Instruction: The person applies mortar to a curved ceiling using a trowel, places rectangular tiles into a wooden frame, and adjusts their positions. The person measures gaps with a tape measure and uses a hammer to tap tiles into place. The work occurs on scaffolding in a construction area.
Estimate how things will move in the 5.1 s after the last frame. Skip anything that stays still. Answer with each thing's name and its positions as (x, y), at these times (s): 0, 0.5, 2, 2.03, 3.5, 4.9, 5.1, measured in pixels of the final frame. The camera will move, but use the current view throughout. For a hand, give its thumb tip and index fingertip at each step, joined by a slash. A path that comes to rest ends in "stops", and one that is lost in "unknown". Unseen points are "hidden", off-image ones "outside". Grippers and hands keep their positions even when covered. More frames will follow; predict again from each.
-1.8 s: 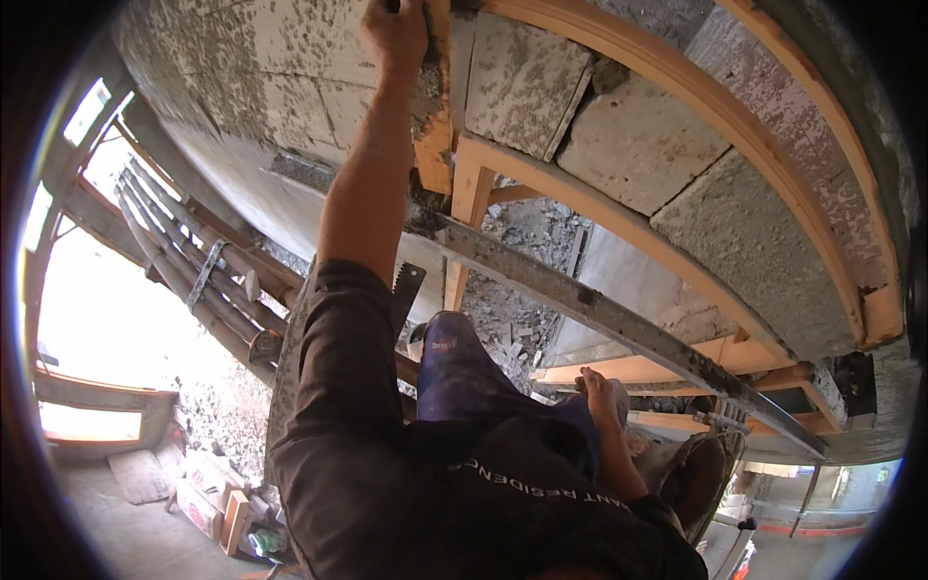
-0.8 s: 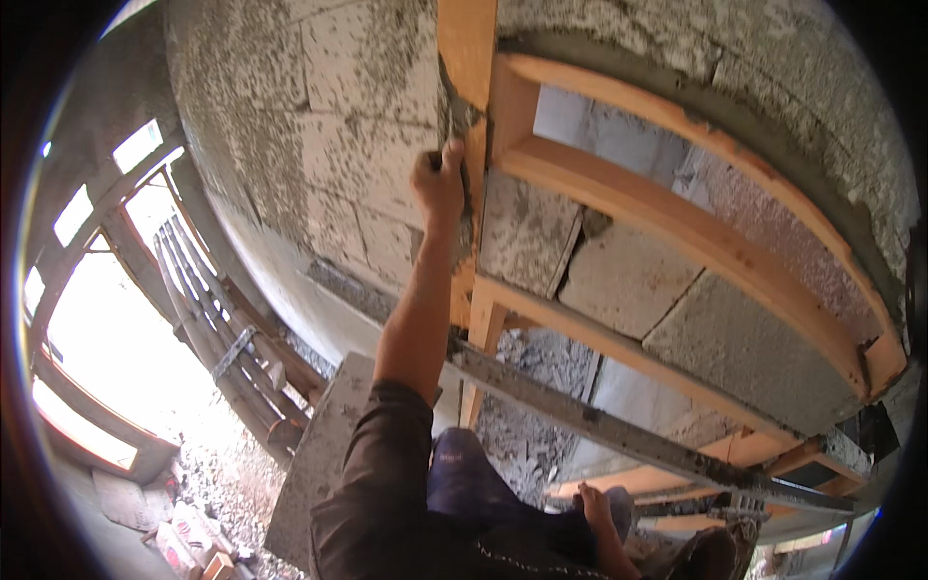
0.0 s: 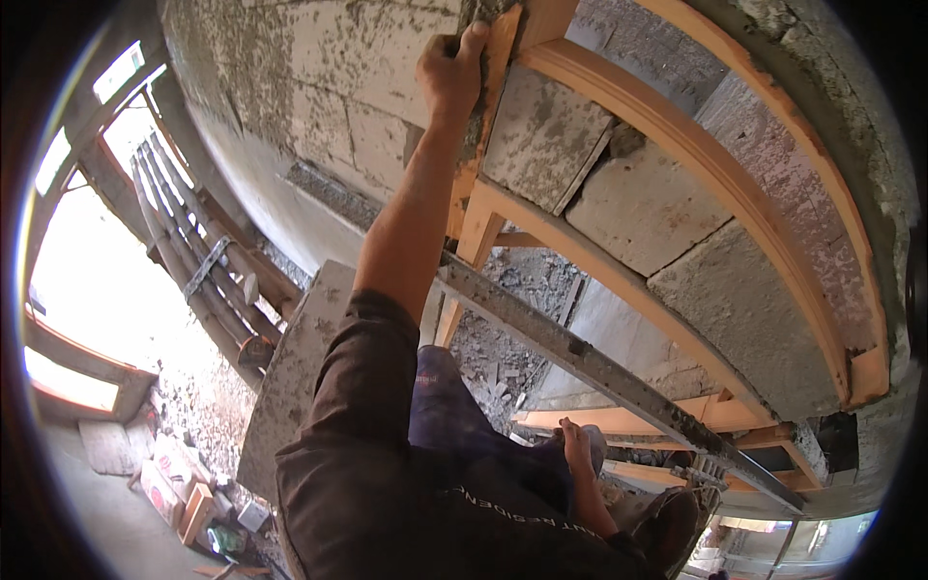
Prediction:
mortar-stained wooden plank: (492, 72) (486, 40) (166, 296) (180, 291) (234, 269) (222, 334) (222, 334)
left hand: (481, 29)/(464, 50) (482, 29)/(463, 51) (164, 296)/(160, 321) (175, 303)/(170, 327) (216, 308)/(209, 297) (357, 381)/(339, 368) (317, 405)/(300, 396)
right hand: (567, 423)/(560, 427) (565, 422)/(561, 423) (557, 411)/(549, 417) (557, 410)/(550, 415) (556, 418)/(570, 405) (602, 416)/(595, 409) (563, 406)/(558, 399)

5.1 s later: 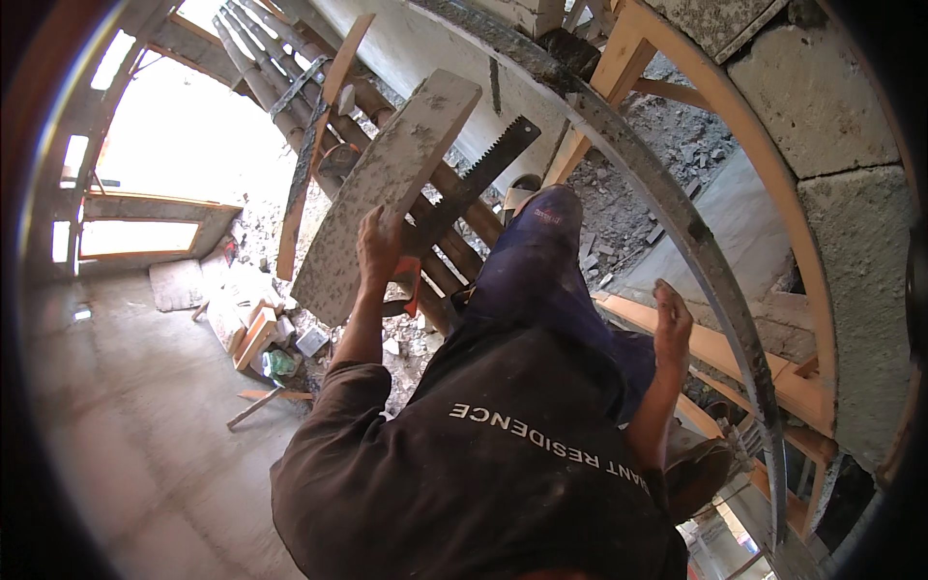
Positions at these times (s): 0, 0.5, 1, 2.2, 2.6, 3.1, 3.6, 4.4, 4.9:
hand saw with orange handle: (457, 200) (457, 200) (444, 206) (439, 234) (402, 146) (567, 70) (744, 46) outside outside
left hand: (398, 218)/(381, 207) (380, 258)/(364, 243) (419, 268)/(403, 245) (425, 296)/(411, 256) (402, 253)/(359, 222) (580, 162)/(525, 118) (736, 121)/(707, 78) (461, 192)/(467, 189) (459, 178)/(462, 175)
right hand: (666, 291)/(661, 283) (582, 247)/(579, 248) (538, 219)/(540, 218) (539, 232)/(544, 232) (477, 252)/(483, 221) (570, 249)/(582, 242) unknown

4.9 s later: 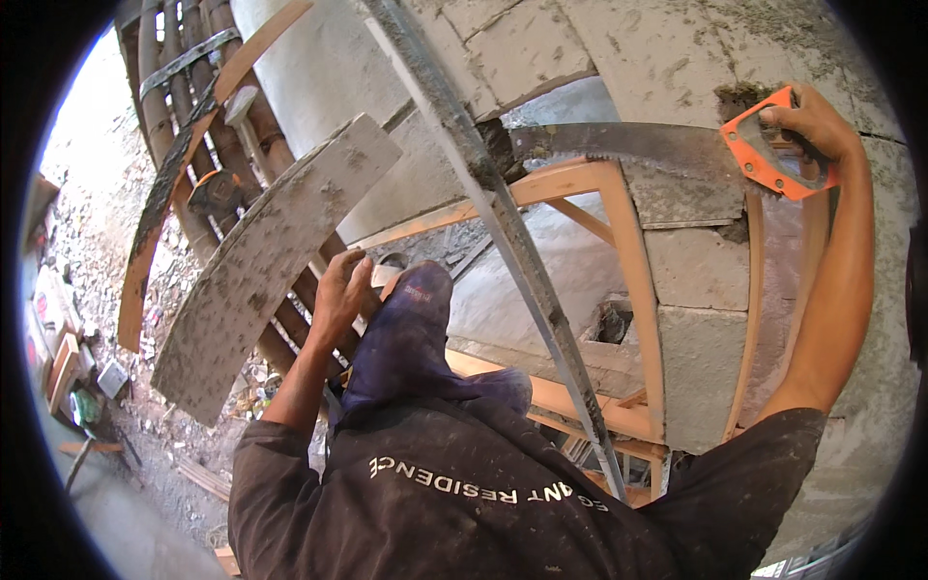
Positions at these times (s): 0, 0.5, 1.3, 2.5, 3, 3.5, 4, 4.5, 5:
hand saw with orange handle: (674, 151) (653, 143) (371, 287) (357, 273) (351, 266) (356, 281) (286, 316) (282, 305) (295, 303)
long grey concrete block: (265, 258) (265, 258) (265, 258) (256, 251) (261, 242) (262, 247) (312, 229) stops
left hand: (370, 262)/(363, 253) (289, 230)/(263, 213) (300, 282)/(257, 235) (152, 365)/(155, 365) (145, 349)/(152, 351) (148, 344)/(121, 368) (193, 176)/(155, 164) (214, 194)/(186, 198) (208, 188)/(170, 190)
right hand: (769, 118)/(778, 112) (801, 256)/(807, 206) (449, 349)/(452, 322) (417, 335)/(417, 307) (407, 347)/(410, 317) (418, 354)/(422, 325) (386, 345)/(364, 333) (392, 374)/(354, 316) (372, 364)/(357, 317)

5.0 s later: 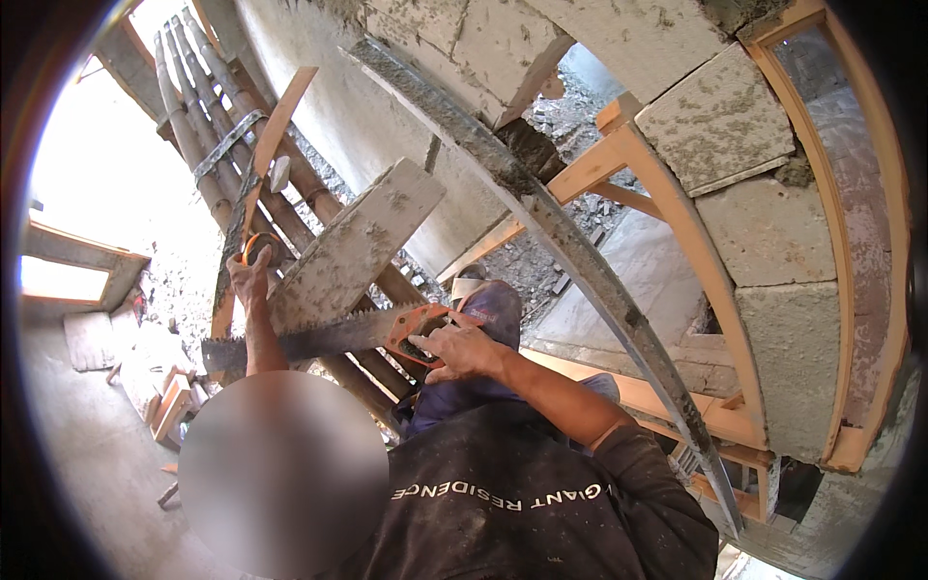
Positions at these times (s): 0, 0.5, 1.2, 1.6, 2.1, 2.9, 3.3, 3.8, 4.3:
orange and black tape measure: (261, 251) (274, 254) (265, 253) (318, 267) (478, 316) (586, 413) (632, 424) (837, 323) (828, 293)
left hand: (268, 248)/(238, 255) (277, 249)/(256, 256) (270, 248)/(246, 247) (324, 278)/(302, 244) (463, 340)/(462, 286) (305, 190)/(314, 181) (229, 106)/(237, 85) (485, 146)/(487, 140) (515, 144)/(509, 143)
right hand: (432, 382)/(415, 339) (434, 381)/(432, 349) (425, 376)/(429, 352) (433, 285)/(436, 239) (486, 332)/(462, 276) (571, 415)/(561, 385) (616, 398)/(616, 398) (861, 258)/(861, 258) (843, 208)/(849, 212)

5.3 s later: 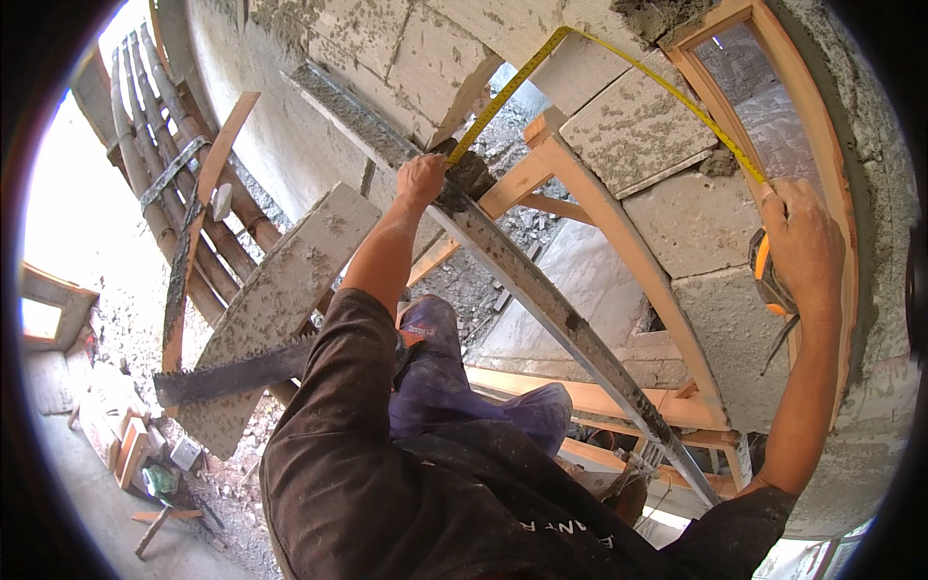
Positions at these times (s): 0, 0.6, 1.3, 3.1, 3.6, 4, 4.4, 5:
orange and black tape measure: (770, 273) (772, 272) (771, 272) (506, 330) stops
left hand: (445, 164)/(442, 165) (445, 166)/(446, 161) (446, 166)/(445, 161) (270, 258)/(268, 255) (270, 254)/(266, 251) (268, 257)/(263, 256) (266, 258)/(263, 254) (260, 261)/(255, 255)
right hand: (774, 194)/(779, 187) (777, 193)/(781, 189) (775, 194)/(782, 183) (493, 282)/(496, 287) stops

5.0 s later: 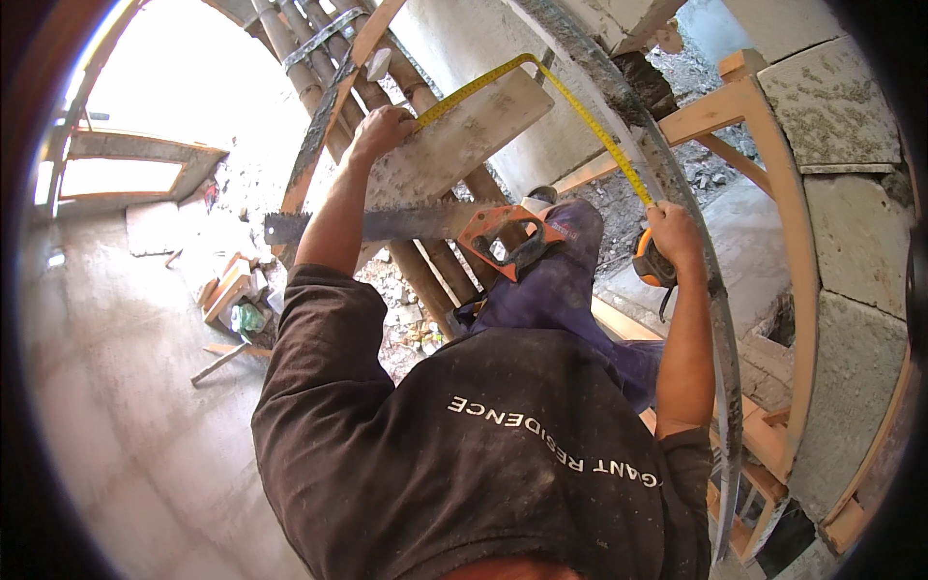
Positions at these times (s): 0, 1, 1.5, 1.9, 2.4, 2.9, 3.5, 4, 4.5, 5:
hand saw with orange handle: (420, 222) (420, 222) (420, 222) (403, 223) (416, 224) (418, 219) (502, 224) (496, 231) (498, 244) (475, 213)
long grey concrete block: (420, 162) (420, 162) (420, 162) (420, 162) (420, 162) (420, 162) (420, 162) (420, 162) (420, 162) (405, 175)
orange and black tape measure: (652, 260) (687, 322) (590, 258) (398, 116) (346, 114) stops
left hand: (411, 124)/(407, 118) (361, 62)/(373, 51) (566, 239)/(558, 189) (406, 109)/(391, 107) (353, 109)/(326, 119) (239, 215)/(224, 223) (397, 137)/(384, 134) (395, 136)/(386, 138) (395, 143)/(387, 144) (290, 248)/(306, 253)
right hand: (653, 207)/(654, 212) (672, 310)/(678, 268) (580, 210)/(591, 187) (510, 235)/(526, 211) (514, 293)/(527, 273) (501, 268)/(512, 260) (565, 309)/(577, 301) (566, 326)/(579, 322) (564, 343)/(577, 343) (545, 289)/(558, 292)

